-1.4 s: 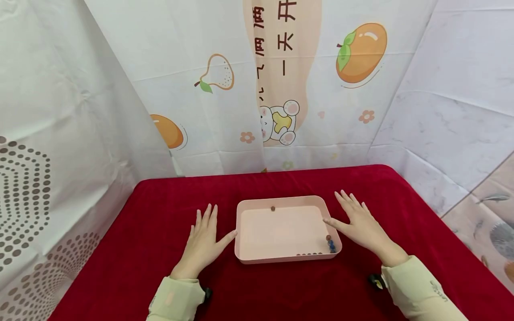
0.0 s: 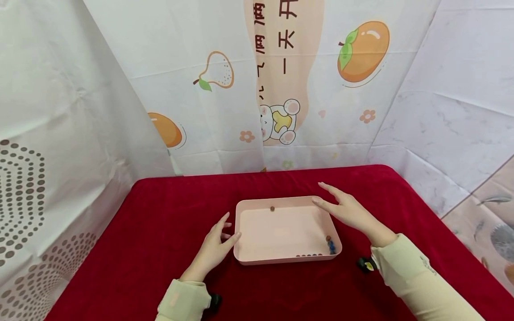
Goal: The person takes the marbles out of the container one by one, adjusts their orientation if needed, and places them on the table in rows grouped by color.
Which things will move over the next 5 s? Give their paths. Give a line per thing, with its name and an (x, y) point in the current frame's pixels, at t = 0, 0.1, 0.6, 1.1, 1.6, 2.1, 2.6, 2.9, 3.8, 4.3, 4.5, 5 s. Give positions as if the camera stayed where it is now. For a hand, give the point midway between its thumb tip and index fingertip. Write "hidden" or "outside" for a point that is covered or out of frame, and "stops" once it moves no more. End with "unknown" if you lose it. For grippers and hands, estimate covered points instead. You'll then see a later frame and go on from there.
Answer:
right hand: (316, 192) (315, 191) (304, 190) (297, 191) (293, 191) (285, 191) (280, 195) (278, 197) (270, 207) (268, 209) stops

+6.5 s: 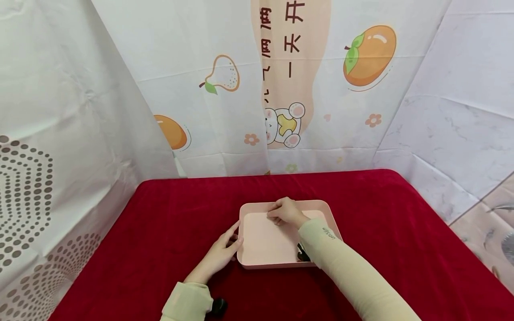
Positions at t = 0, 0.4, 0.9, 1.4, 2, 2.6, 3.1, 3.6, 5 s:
amber glass marble: (268, 216) (268, 217) (268, 217) (269, 216) (272, 212) (274, 210) (273, 214) (274, 226) (276, 281)
right hand: (265, 216) (265, 219) (266, 219) (266, 217) (269, 209) (270, 208) (270, 215) (271, 230) (273, 288)

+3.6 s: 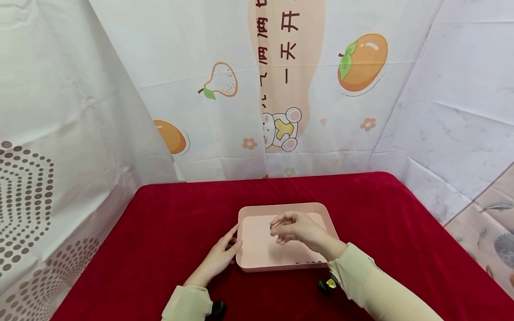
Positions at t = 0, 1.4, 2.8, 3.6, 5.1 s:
amber glass marble: (272, 228) (275, 282) (280, 292) stops
right hand: (269, 232) (272, 289) (276, 299) (280, 299) (302, 242)

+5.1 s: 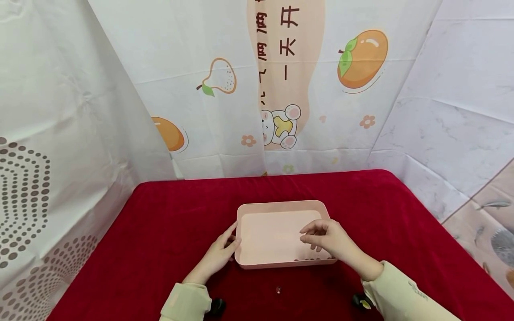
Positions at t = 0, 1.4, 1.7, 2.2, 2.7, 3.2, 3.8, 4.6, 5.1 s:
amber glass marble: (296, 260) hidden hidden hidden hidden (291, 247) (293, 237) (294, 246) (290, 267)
right hand: (300, 240) (293, 263) (293, 266) (292, 266) (291, 265) (289, 250) (292, 242) (294, 251) (289, 272)

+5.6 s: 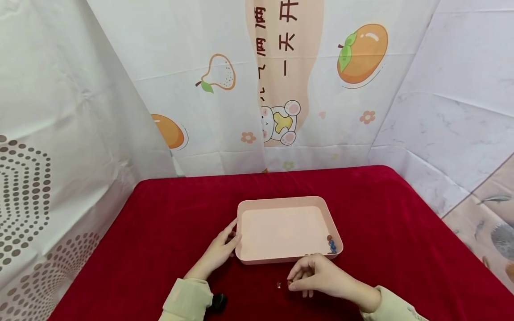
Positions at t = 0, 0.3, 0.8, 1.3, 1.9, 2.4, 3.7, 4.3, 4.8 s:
right hand: (288, 289) (287, 292) (285, 294) (285, 292) (284, 290) (282, 264) (279, 259) (278, 259) (288, 256)

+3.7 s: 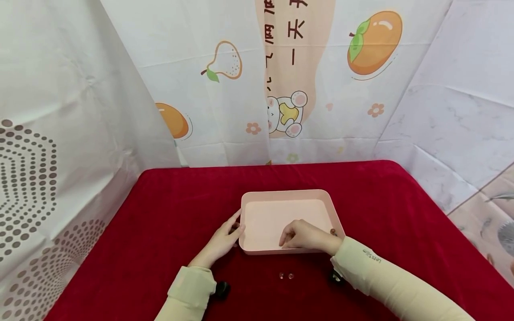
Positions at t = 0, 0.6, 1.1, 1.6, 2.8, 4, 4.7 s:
right hand: (282, 251) (281, 251) (291, 248) (298, 247) (305, 249) (298, 251) (295, 243)

